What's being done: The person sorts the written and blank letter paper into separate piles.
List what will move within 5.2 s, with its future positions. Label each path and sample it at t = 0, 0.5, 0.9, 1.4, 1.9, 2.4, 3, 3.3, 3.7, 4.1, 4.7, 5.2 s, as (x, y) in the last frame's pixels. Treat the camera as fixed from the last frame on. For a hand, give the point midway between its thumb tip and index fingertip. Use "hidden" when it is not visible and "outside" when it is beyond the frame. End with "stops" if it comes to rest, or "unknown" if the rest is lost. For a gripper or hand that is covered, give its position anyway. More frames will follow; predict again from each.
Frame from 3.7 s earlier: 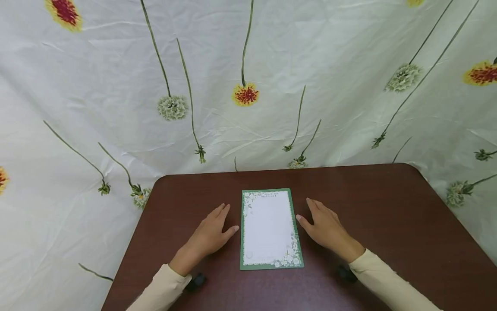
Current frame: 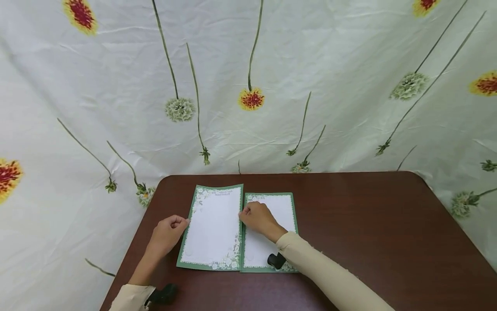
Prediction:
green-bordered letter paper with writing: (214, 227) (203, 233) stops
left hand: (178, 224) (167, 230) (166, 234) (165, 235) (181, 219) (212, 213) (235, 225) (236, 226) (236, 227) (237, 226) (238, 224) (238, 219)
right hand: (233, 217) (224, 220) (223, 221) (222, 222) (244, 205) (285, 202) (288, 218) (287, 221) (285, 222) (284, 222) (283, 222) (284, 217)

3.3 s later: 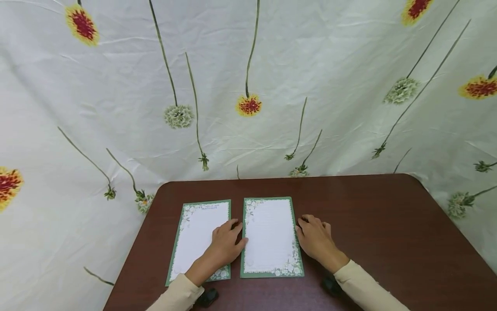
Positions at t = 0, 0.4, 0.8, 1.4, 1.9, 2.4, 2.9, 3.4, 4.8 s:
blank green-bordered letter paper: (270, 237) (270, 237) (271, 237) (271, 237) (272, 234) (282, 227) (310, 226) (336, 228) (340, 237)
left hand: (235, 231) (236, 231) (236, 231) (237, 229) (237, 223) (249, 220) (281, 223) (308, 232) (309, 242)
right hand: (286, 224) (284, 225) (283, 226) (282, 226) (283, 220) (297, 212) (323, 211) (350, 215) (355, 225)

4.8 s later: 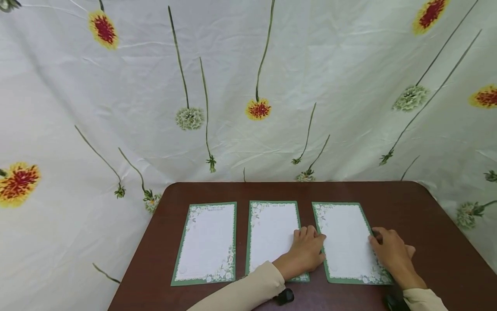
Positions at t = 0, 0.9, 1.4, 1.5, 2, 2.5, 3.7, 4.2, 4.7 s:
green-bordered letter paper with writing: (275, 240) (275, 240) (275, 240) (275, 240) (275, 240) (275, 241) (277, 239) (265, 231) (243, 228)
left hand: (314, 246) (283, 226) (261, 226) (256, 224) (246, 226) (244, 226) (243, 221) (230, 224) (208, 222)
right hand: (361, 230) (315, 217) (290, 226) (290, 227) (289, 231) (288, 230) (290, 224) (280, 223) (259, 222)

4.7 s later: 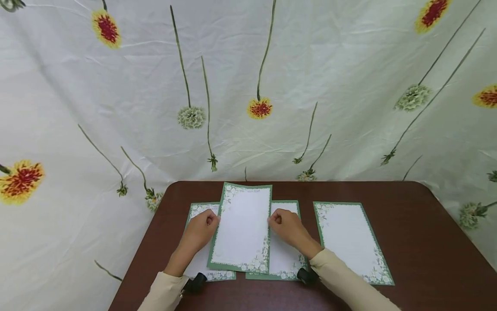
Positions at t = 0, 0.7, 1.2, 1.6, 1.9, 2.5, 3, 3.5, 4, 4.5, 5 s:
green-bordered letter paper with writing: (244, 227) (213, 232) (207, 237) (208, 237) stops
blank green-bordered letter paper: (280, 242) (280, 242) (280, 242) (280, 242) (280, 242) (280, 242) (280, 242) (280, 242) (280, 242) (280, 242) (290, 243)
left hand: (209, 221) (178, 229) (172, 232) (172, 235) (173, 236) (173, 232) (203, 218) (233, 218) (243, 224) stops
right hand: (260, 222) (230, 222) (227, 226) (228, 229) (230, 230) (231, 228) (248, 213) (275, 208) (291, 223) (291, 227) (289, 228)

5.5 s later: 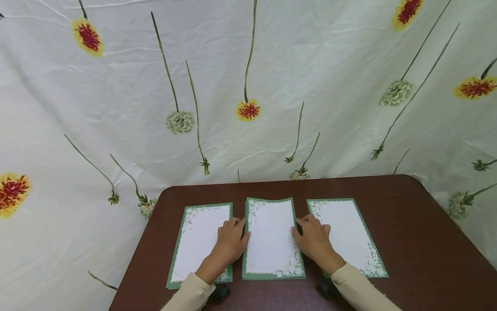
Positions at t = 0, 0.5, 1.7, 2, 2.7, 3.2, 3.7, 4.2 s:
blank green-bordered letter paper: (272, 238) (272, 236) (314, 229) (331, 228) (343, 232) (343, 235) stops
left hand: (239, 225) (238, 225) (281, 224) (298, 229) (310, 233) (310, 239) (308, 241) (305, 237)
right hand: (283, 224) (282, 222) (325, 211) (344, 213) (359, 217) (357, 220) (357, 221) (358, 224)

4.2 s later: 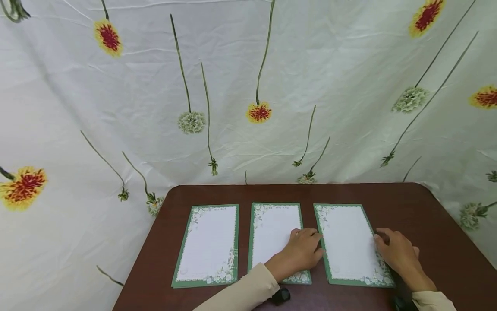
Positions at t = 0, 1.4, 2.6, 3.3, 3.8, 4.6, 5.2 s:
green-bordered letter paper with writing: (277, 242) (277, 242) (277, 242) (277, 240) (273, 234) (232, 231) (210, 236)
left hand: (312, 241) (243, 226) (245, 228) (245, 223) (239, 227) (196, 228) (174, 235)
right hand: (366, 230) (293, 226) (289, 229) (289, 224) (286, 223) (249, 221) (229, 226)

